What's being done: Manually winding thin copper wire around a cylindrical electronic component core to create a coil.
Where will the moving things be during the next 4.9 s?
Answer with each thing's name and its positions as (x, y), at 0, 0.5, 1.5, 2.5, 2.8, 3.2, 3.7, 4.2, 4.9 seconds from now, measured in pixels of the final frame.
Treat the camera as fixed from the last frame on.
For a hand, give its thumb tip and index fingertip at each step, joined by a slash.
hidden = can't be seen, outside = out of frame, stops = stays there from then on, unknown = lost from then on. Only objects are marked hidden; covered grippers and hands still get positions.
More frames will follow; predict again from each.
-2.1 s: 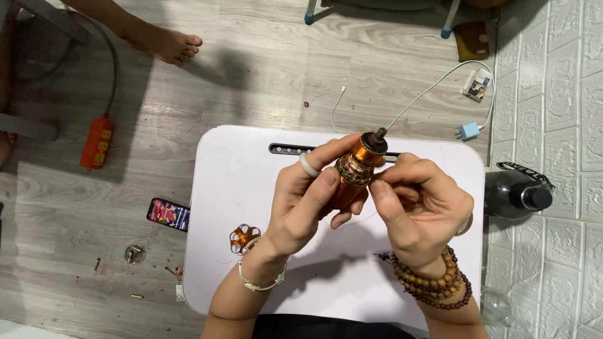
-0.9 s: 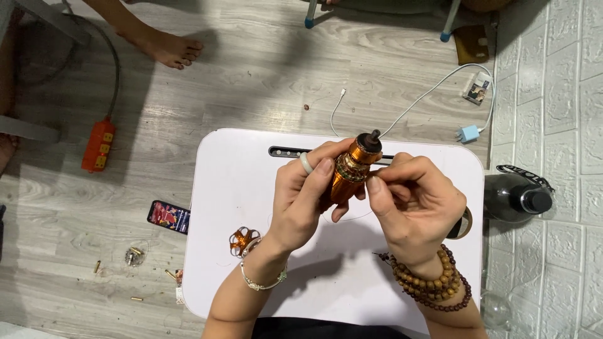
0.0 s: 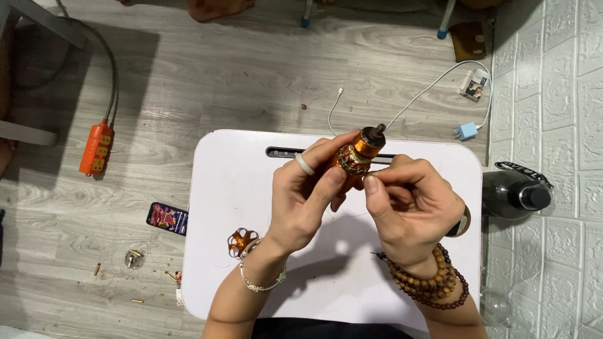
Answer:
copper-wound cylindrical core: (355, 162) (348, 170) (348, 174) (355, 163) (354, 169) (349, 174) (355, 168) (353, 173) (353, 166)
left hand: (343, 174)/(355, 136) (329, 173)/(354, 140) (336, 186)/(354, 147) (347, 175)/(357, 130) (340, 176)/(358, 134) (351, 200)/(358, 148) (344, 182)/(352, 140) (332, 177)/(356, 149) (339, 176)/(356, 141)
right hand: (368, 183)/(377, 181) (364, 188)/(372, 186) (365, 192)/(373, 192) (370, 185)/(377, 183) (371, 185)/(383, 186) (369, 187)/(381, 190) stops

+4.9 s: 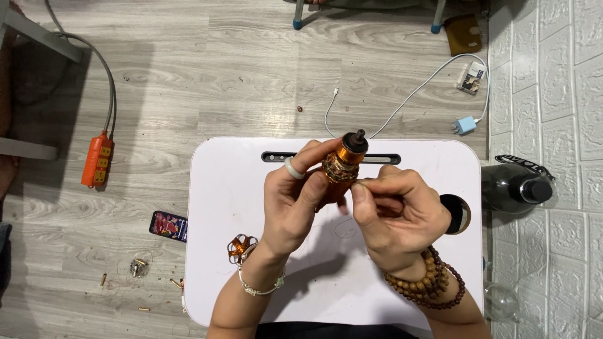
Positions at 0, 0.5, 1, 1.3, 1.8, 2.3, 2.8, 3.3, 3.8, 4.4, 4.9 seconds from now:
copper-wound cylindrical core: (340, 169) (334, 172) (339, 186) (344, 189) (337, 190) (338, 186) (338, 176) (335, 169) (329, 161) (322, 163) (304, 165)
thin copper wire: (354, 183) (353, 180) (350, 203) (356, 209) (350, 211) (350, 206) (345, 200) (341, 192) (338, 188) (330, 193) (321, 190)
left hand: (327, 178)/(343, 143) (319, 182)/(332, 142) (335, 203)/(335, 157) (347, 214)/(340, 160) (332, 206)/(341, 160) (332, 202)/(339, 157) (337, 192)/(337, 149) (333, 186)/(335, 143) (330, 178)/(328, 131) (321, 181)/(321, 132) (309, 179)/(302, 130)
right hand: (357, 190)/(369, 191) (360, 186)/(372, 178) (353, 208)/(370, 195) (359, 212)/(372, 207) (350, 219)/(363, 208) (347, 215)/(361, 205) (341, 209)/(350, 201) (340, 203)/(344, 192) (334, 201)/(339, 188) (332, 208)/(336, 190) (320, 197)/(331, 183)

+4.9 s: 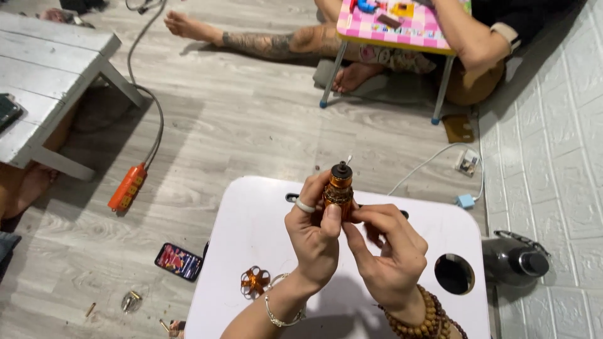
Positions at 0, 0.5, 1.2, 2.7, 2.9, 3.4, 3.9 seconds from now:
copper-wound cylindrical core: (337, 196) (331, 194) (346, 199) (359, 201) (362, 201) (357, 199) (360, 208)
thin copper wire: (346, 220) (340, 221) (362, 223) (374, 211) (374, 210) (371, 207) (380, 209)
left hand: (340, 207)/(339, 170) (333, 207)/(328, 170) (347, 210)/(349, 174) (348, 205)/(364, 173) (348, 203)/(367, 168) (353, 211)/(359, 171) (345, 217)/(367, 177)
right hand: (344, 227)/(355, 215) (337, 229)/(346, 214) (370, 231)/(376, 225) (378, 210)/(382, 209) (379, 211)/(384, 208) (375, 214)/(381, 210) (385, 215)/(391, 210)

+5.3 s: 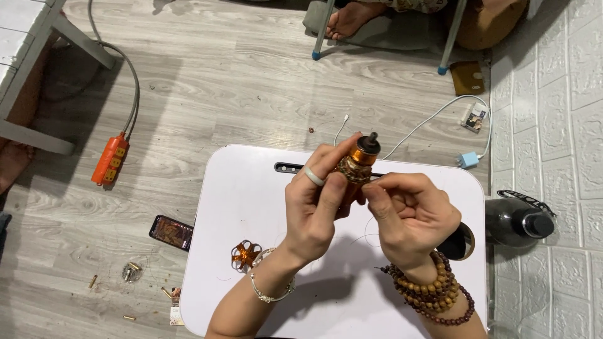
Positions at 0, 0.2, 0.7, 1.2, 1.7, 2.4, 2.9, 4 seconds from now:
copper-wound cylindrical core: (353, 171) (354, 177) (351, 185) (349, 169) (346, 166) (357, 176) (357, 178) (363, 183)
thin copper wire: (366, 186) (366, 191) (367, 196) (353, 199) (358, 183) (372, 187) (373, 188) (371, 199)
left hand: (344, 176)/(358, 138) (340, 181)/(362, 143) (337, 194)/(359, 151) (339, 174)/(357, 141) (344, 181)/(350, 134) (344, 192)/(365, 144) (349, 190)/(369, 147) (359, 196)/(377, 146)
right hand: (370, 190)/(380, 183) (371, 195)/(382, 187) (371, 199)/(381, 194) (366, 215)/(358, 205) (357, 183)/(366, 179) (368, 184)/(375, 196) (372, 190)/(378, 198) (372, 204)/(381, 210)

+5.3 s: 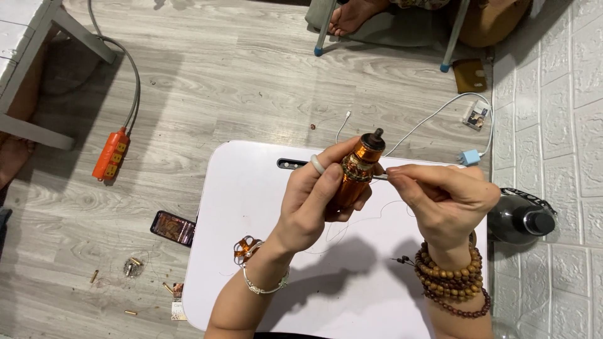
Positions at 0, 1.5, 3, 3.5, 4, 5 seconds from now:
thin copper wire: (383, 173) (374, 169) (371, 175) (376, 171) (371, 178) (362, 182)
left hand: (338, 172)/(362, 139) (338, 169)/(356, 131) (343, 195)/(367, 150) (344, 178)/(360, 132) (339, 176)/(355, 134) (340, 180)/(352, 147)
right hand: (394, 180)/(401, 172) (379, 170)/(384, 168) (379, 185)/(386, 177) (383, 177)/(390, 172) (377, 185)/(383, 180) (364, 185)/(365, 185)

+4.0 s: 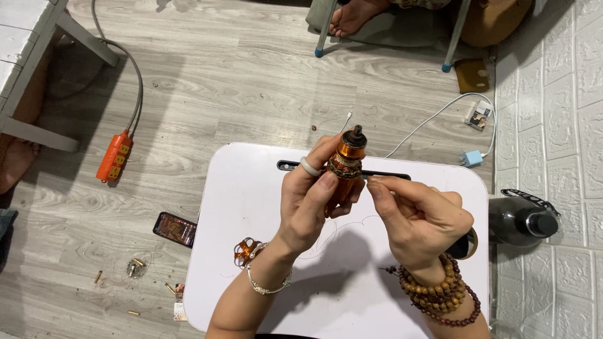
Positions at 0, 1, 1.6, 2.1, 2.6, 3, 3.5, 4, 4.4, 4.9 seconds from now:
copper-wound cylindrical core: (345, 169) (345, 174) (330, 202) (340, 205) (347, 210) (351, 212) (352, 217) (355, 222) (359, 218) (357, 215)
thin copper wire: (367, 179) (359, 183) (362, 209) (381, 212) (364, 220) (362, 224) (364, 228) stops
left hand: (335, 176)/(351, 135) (337, 181)/(350, 148) (330, 209)/(336, 178) (337, 215)/(345, 184) (349, 217)/(356, 185) (341, 222)/(358, 190) (342, 224)/(361, 194) (347, 232)/(365, 199) (349, 228)/(367, 196) (349, 221)/(361, 194)
right hand: (374, 185)/(380, 180) (361, 186)/(362, 185) (378, 214)/(373, 209) (395, 217)/(394, 218) (362, 229)/(365, 205) (360, 225)/(364, 225) (364, 226)/(368, 228) (367, 231)/(372, 231) (369, 228)/(373, 228) (367, 226)/(371, 228)

